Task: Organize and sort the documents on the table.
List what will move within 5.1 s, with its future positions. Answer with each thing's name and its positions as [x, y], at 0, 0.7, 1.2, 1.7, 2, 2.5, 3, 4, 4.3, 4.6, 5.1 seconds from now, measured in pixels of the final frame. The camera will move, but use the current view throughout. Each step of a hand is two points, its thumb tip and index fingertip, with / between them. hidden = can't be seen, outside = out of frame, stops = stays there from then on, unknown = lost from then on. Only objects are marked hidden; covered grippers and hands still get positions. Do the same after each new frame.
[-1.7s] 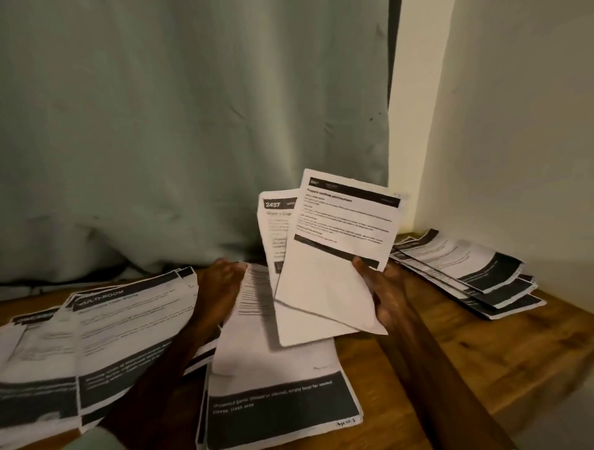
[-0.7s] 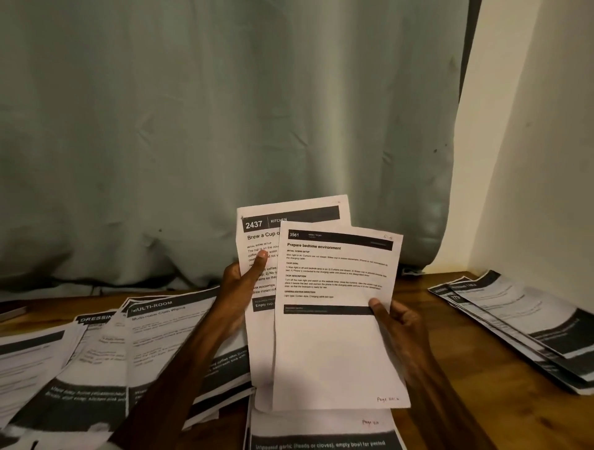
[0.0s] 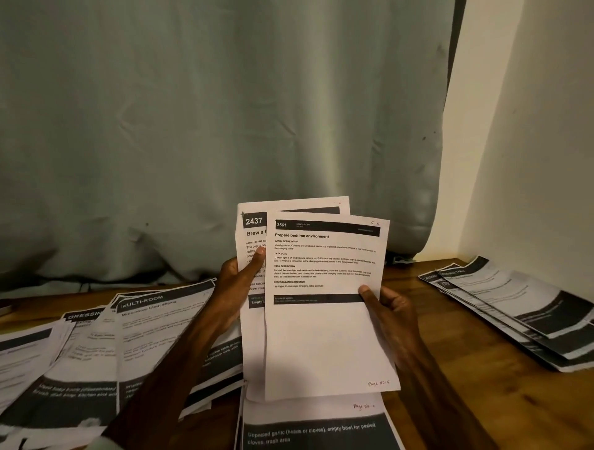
'Prepare bedtime environment' sheet: [328, 304] [327, 306] [324, 306] [323, 307] [321, 305] [244, 286] [148, 331] [145, 356] [108, 338] [50, 377] [1, 365]
'2437 Brew a Cup' sheet: [256, 295] [254, 297] [253, 300] [252, 299] [254, 295] [171, 285] [63, 346] [70, 370] [7, 356] outside outside
left hand: [263, 251]/[269, 253] [262, 252]/[269, 254] [259, 249]/[270, 254] [270, 257]/[270, 254] [266, 255]/[272, 251] [190, 258]/[194, 249] outside outside outside outside outside
right hand: [363, 291]/[360, 286] [361, 293]/[360, 288] [360, 294]/[358, 289] [358, 294]/[358, 289] [354, 291]/[355, 282] [275, 273]/[278, 269] [173, 317]/[186, 305] [161, 341]/[183, 326] [131, 328]/[148, 312] [86, 334]/[100, 326] [46, 331]/[48, 327]

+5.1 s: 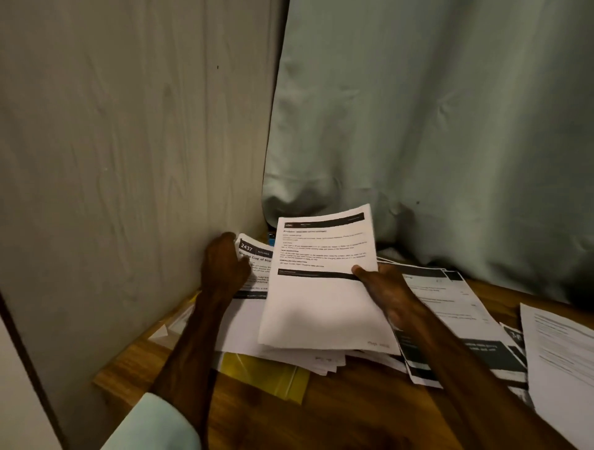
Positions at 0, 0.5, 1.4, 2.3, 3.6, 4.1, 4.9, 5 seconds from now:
'Prepare bedtime environment' sheet: [325, 278] [283, 305] [291, 314] stops
'2437 Brew a Cup' sheet: [249, 295] [235, 264] stops
white sheet with thin grey header: [562, 366] [562, 366] [562, 366] outside [314, 239] [306, 230] [321, 243] [319, 242]
left hand: [244, 259]/[234, 245] [274, 266]/[274, 268] [413, 298]/[416, 294] [575, 367]/[535, 326] [289, 254]/[286, 248] [290, 254]/[290, 248] [302, 265]/[301, 255] [302, 264]/[301, 257]
right hand: [355, 267]/[353, 264] [317, 268]/[325, 256] [562, 346]/[552, 338] outside [394, 324]/[396, 307] [375, 315]/[389, 297] [392, 319]/[399, 300] [392, 324]/[398, 301]

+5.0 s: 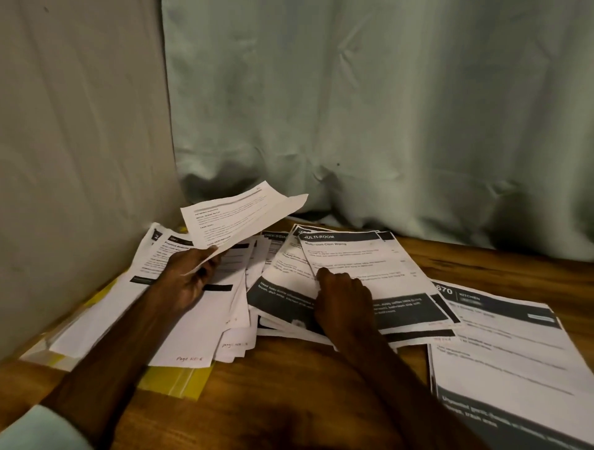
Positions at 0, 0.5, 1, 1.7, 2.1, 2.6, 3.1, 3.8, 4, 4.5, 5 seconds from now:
white sheet with thin grey header: [239, 219] [238, 217] [238, 215] [238, 218] [239, 217] [287, 255] [288, 256] [301, 284] [309, 290] [321, 299] [321, 299]
'Multi-room' paper bundle: [369, 280] [382, 273] [380, 277] [408, 259] [404, 259] [399, 256] [401, 256] [409, 255] [404, 257] [405, 278] [380, 245]
'1570 Kitchen' paper stack: [509, 362] [509, 362] [509, 362] [509, 362] [509, 362] [509, 362] [509, 362] [509, 362] [509, 362] [509, 362] [521, 387]
left hand: [216, 246]/[219, 238] [214, 244]/[217, 236] [217, 247]/[216, 236] [216, 243]/[217, 235] [216, 245]/[218, 235] [249, 245]/[251, 235] [249, 246]/[251, 238] [275, 250]/[266, 237] [295, 251]/[278, 224] [364, 265]/[369, 257] [340, 237]/[340, 227]
right hand: [314, 295]/[320, 270] [357, 270]/[359, 258] [326, 300]/[333, 260] [413, 263]/[405, 248] [409, 264]/[400, 251] [406, 265]/[397, 256] [410, 265]/[400, 255] [421, 261]/[412, 245] [409, 261]/[403, 243] [383, 302]/[378, 291] [555, 388]/outside

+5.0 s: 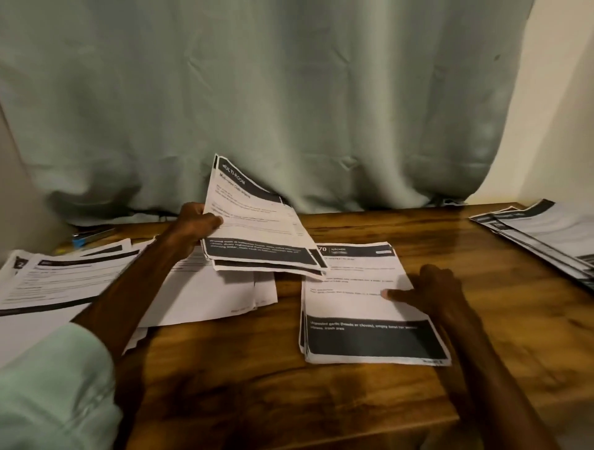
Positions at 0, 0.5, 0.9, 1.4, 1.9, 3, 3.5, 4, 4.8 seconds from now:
'Multi-room' paper bundle: [255, 223] [269, 231] [293, 246] [326, 256] [330, 238] [328, 233] [327, 238] [310, 260] [319, 266]
'1570 Kitchen' paper stack: [367, 302] [361, 301] [429, 263] [426, 265] [406, 270] [400, 282] [398, 283] [395, 283] [394, 291]
left hand: [219, 223]/[220, 215] [233, 233]/[232, 226] [260, 242]/[258, 235] [301, 244]/[298, 239] [307, 233]/[304, 224] [311, 236]/[308, 229] [311, 239]/[310, 232] [300, 245]/[298, 236] [309, 248]/[294, 224]
right hand: [382, 294]/[413, 287] [384, 297]/[400, 270] [464, 265]/[472, 264] [457, 263]/[464, 264] [434, 266]/[439, 258] [426, 270]/[428, 257] [425, 271]/[426, 259] [424, 272]/[425, 260] [440, 270]/[450, 255]

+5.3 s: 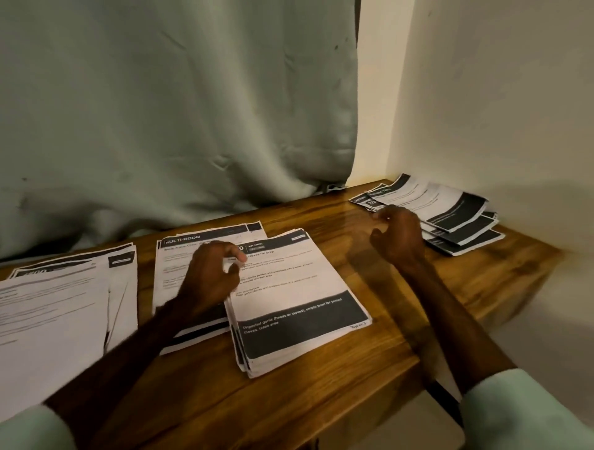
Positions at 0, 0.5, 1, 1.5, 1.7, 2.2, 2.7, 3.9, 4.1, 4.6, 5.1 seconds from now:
stack of dark-banded printed sheets: [432, 227] [429, 219] [429, 218] [437, 212] [427, 220] [391, 247] [398, 254] stops
'Dressing Table' bottle label sheet: [430, 201] [430, 200] [429, 199] [433, 200] [419, 212] [378, 232] [381, 232] [268, 218] [266, 223] stops
'3701' folding side table sheet: hidden hidden hidden hidden hidden [362, 230] [368, 233] [368, 233] [368, 233] [368, 233] [379, 239]
left hand: [240, 269]/[246, 260] [324, 268]/[327, 263] [318, 298]/[320, 282] [319, 298]/[321, 278] [318, 286]/[323, 276] [318, 273]/[322, 272] [317, 273]/[319, 274] [235, 212]/[236, 207] [234, 215]/[234, 211] stops
right hand: [371, 235]/[375, 217] [415, 220]/[430, 219] [396, 235]/[421, 210] [413, 226]/[418, 214] [389, 226]/[397, 217] [373, 221]/[387, 229] [396, 229]/[419, 224] [320, 217]/[314, 217] [318, 224]/[315, 220] [332, 219]/[330, 222] [359, 256]/[372, 245]

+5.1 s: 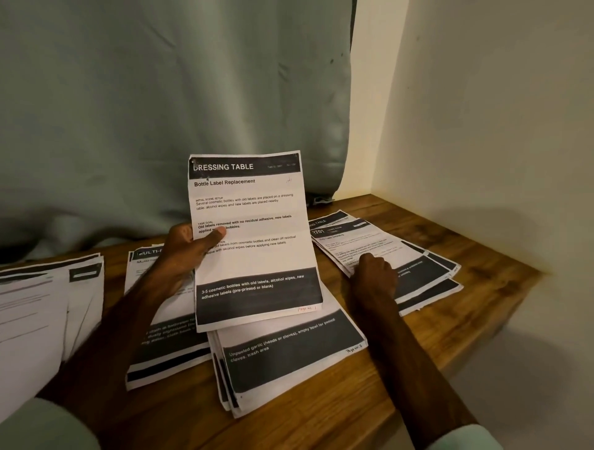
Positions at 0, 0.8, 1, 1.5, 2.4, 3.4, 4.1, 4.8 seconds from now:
'Dressing Table' bottle label sheet: [252, 239] [246, 243] [245, 243] [241, 242] [213, 225] [226, 236] [193, 252] [213, 122]
'3701' folding side table sheet: [376, 258] [373, 258] [374, 257] [366, 262] [288, 312] [288, 298] stops
'Dressing Table' eyebrow pencil sheet: [329, 221] [329, 221] [329, 221] [329, 221] [329, 221] [361, 248] [251, 220] [214, 241]
left hand: [222, 230]/[223, 224] [219, 232]/[221, 226] [219, 231]/[220, 226] [215, 232]/[216, 227] [187, 223]/[188, 218] [198, 231]/[199, 227] [206, 189]/[216, 185] [182, 173]/[173, 166]
right hand: [350, 273]/[363, 262] [348, 269]/[361, 259] [351, 266]/[363, 254] [337, 267]/[354, 246] [292, 271]/[290, 270] [334, 257]/[347, 249] [224, 292]/[219, 244] [271, 210]/[278, 198]

